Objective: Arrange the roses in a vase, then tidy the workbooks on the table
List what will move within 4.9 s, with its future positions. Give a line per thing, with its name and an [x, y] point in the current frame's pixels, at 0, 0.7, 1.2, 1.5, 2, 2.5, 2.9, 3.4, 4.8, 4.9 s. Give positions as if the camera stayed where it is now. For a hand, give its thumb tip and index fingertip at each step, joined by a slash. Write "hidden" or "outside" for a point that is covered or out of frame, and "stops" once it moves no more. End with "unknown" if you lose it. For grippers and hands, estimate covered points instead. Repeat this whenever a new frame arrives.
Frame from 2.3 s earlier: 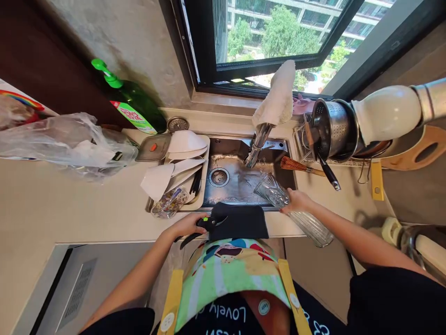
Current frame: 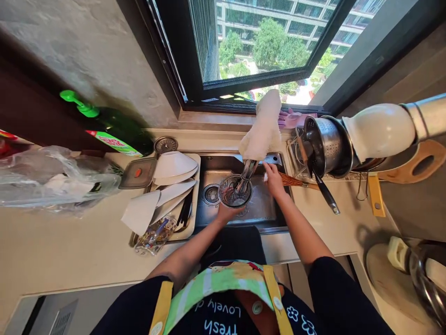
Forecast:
clear glass vase: [235, 194] [236, 200] [237, 200] [237, 201] [237, 201] [237, 201] [236, 200] [232, 198] [276, 222] [278, 226]
crumpled white tissue: [266, 177] [261, 177] [261, 176] [261, 176] [261, 176] [265, 171] [275, 177] [243, 177] [290, 228] [288, 225]
chrome gooseneck faucet: [249, 167] [249, 167] [249, 167] [249, 167] [249, 167] [249, 167] [249, 167] [223, 156] stops
right hand: [267, 180]/[260, 165] [264, 177]/[259, 168] [263, 177]/[259, 169] [264, 176]/[258, 169] [263, 175]/[258, 168] [266, 171]/[260, 166] [263, 171]/[262, 169] [237, 170]/[230, 169] [274, 238]/[278, 217] [271, 237]/[274, 217]

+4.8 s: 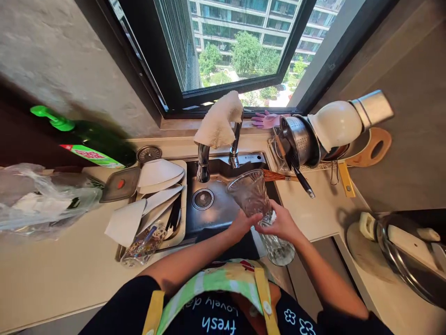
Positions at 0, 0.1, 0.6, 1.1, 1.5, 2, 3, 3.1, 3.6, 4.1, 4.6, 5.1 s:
clear glass vase: [259, 212] [262, 216] [263, 236] [267, 231] [253, 210] [256, 198] [303, 189] [304, 190] [307, 192] [308, 191] [312, 189] [309, 192]
crumpled white tissue: [272, 217] [271, 214] hidden hidden hidden hidden hidden hidden hidden hidden hidden [313, 223]
left hand: [265, 216]/[267, 205] [262, 212]/[264, 206] [249, 215]/[255, 223] [242, 207]/[254, 216] [228, 200]/[240, 204] [238, 203]/[239, 217] [296, 202]/[300, 190] [298, 201]/[303, 189] [301, 200]/[307, 190] [300, 199]/[307, 190] [301, 199]/[308, 185] [289, 200]/[289, 188]
right hand: [259, 228]/[262, 208] [257, 228]/[260, 210] [246, 224]/[253, 230] [247, 203]/[241, 203] [250, 223]/[245, 200] [247, 212]/[254, 189] [296, 198]/[306, 189] [299, 197]/[309, 188] [302, 198]/[318, 187] [302, 196]/[321, 187] [305, 195]/[325, 187] [304, 215]/[322, 215]

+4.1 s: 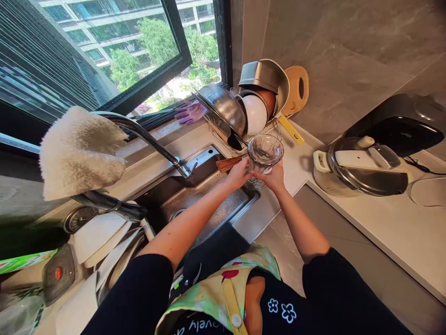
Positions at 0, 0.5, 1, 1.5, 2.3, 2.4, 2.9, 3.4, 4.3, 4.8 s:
black pruning shears: [183, 279] [183, 279] [183, 279] [183, 279] [184, 287] [182, 289] outside outside hidden hidden
crumpled white tissue: hidden hidden [272, 188] [202, 230] [197, 268] [198, 284] [175, 297] [201, 293] outside hidden
left hand: [253, 173]/[255, 161] [255, 172]/[255, 155] [244, 180]/[241, 168] [200, 230]/[203, 223] [181, 311]/[175, 288] [180, 312]/[173, 288] outside outside outside unknown
right hand: [251, 171]/[265, 152] [253, 168]/[269, 149] [262, 186]/[278, 177] [208, 225]/[205, 228] [203, 264]/[196, 268] [205, 277]/[197, 284] [179, 297]/[180, 296] [205, 296]/[203, 286] outside unknown

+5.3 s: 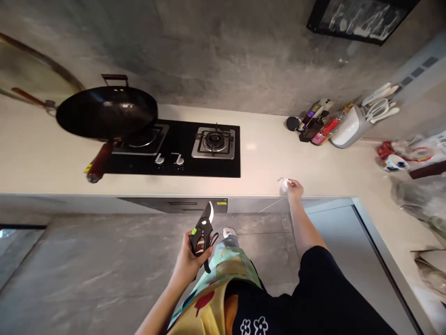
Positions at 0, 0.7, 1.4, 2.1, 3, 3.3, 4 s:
black pruning shears: [203, 230] [221, 174] [187, 180] [154, 192] [149, 194] [91, 229] outside
crumpled white tissue: [284, 184] [258, 163] [249, 182] [188, 180] [185, 183] [132, 219] outside
left hand: [213, 245]/[200, 235] [229, 186]/[218, 182] [196, 192]/[186, 187] [165, 202]/[155, 200] [166, 200]/[155, 200] [117, 231]/[116, 227] outside
right hand: [288, 179]/[286, 180] [258, 165]/[255, 163] [251, 182]/[248, 181] [186, 183]/[183, 181] [182, 182]/[182, 180] [116, 221]/[122, 219] outside

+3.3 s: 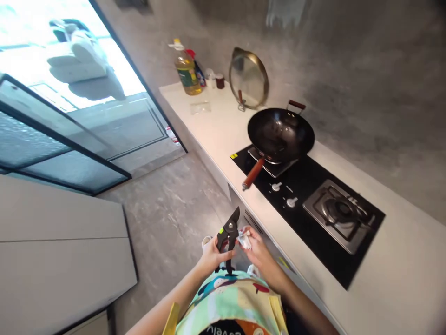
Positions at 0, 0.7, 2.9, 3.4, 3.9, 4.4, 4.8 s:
black pruning shears: [229, 234] [136, 156] [54, 42] [46, 50] [49, 43] [63, 32] [67, 29]
crumpled white tissue: [245, 241] [155, 160] hidden [53, 52] [51, 42] [67, 34] [74, 33]
left hand: [237, 251]/[233, 236] [136, 160]/[143, 156] [51, 45]/[60, 47] [45, 48]/[53, 53] [48, 47]/[53, 49] [60, 30]/[67, 34] [64, 26]/[69, 30]
right hand: [236, 232]/[238, 231] [147, 161]/[149, 159] [62, 53]/[67, 57] [45, 49]/[51, 55] [43, 38]/[49, 45] [62, 31]/[68, 37] [69, 32]/[73, 35]

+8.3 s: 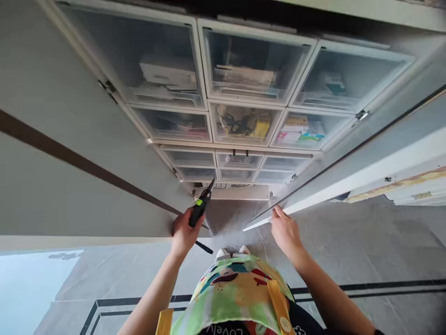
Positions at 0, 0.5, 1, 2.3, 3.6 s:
black pruning shears: [201, 204] [174, 216] [177, 209] [238, 163] hidden
white cabinet door: [84, 167] [99, 176] [109, 183] stops
white cabinet door: [362, 167] [384, 191] [381, 188] [331, 165] [331, 165]
left hand: [202, 216]/[198, 211] [177, 230]/[171, 231] [182, 222]/[176, 218] [236, 164]/[236, 165] [231, 169]/[233, 165]
right hand: [275, 219]/[272, 216] [335, 260]/[328, 246] [377, 251]/[370, 238] [243, 184]/[246, 183] [248, 172]/[244, 164]

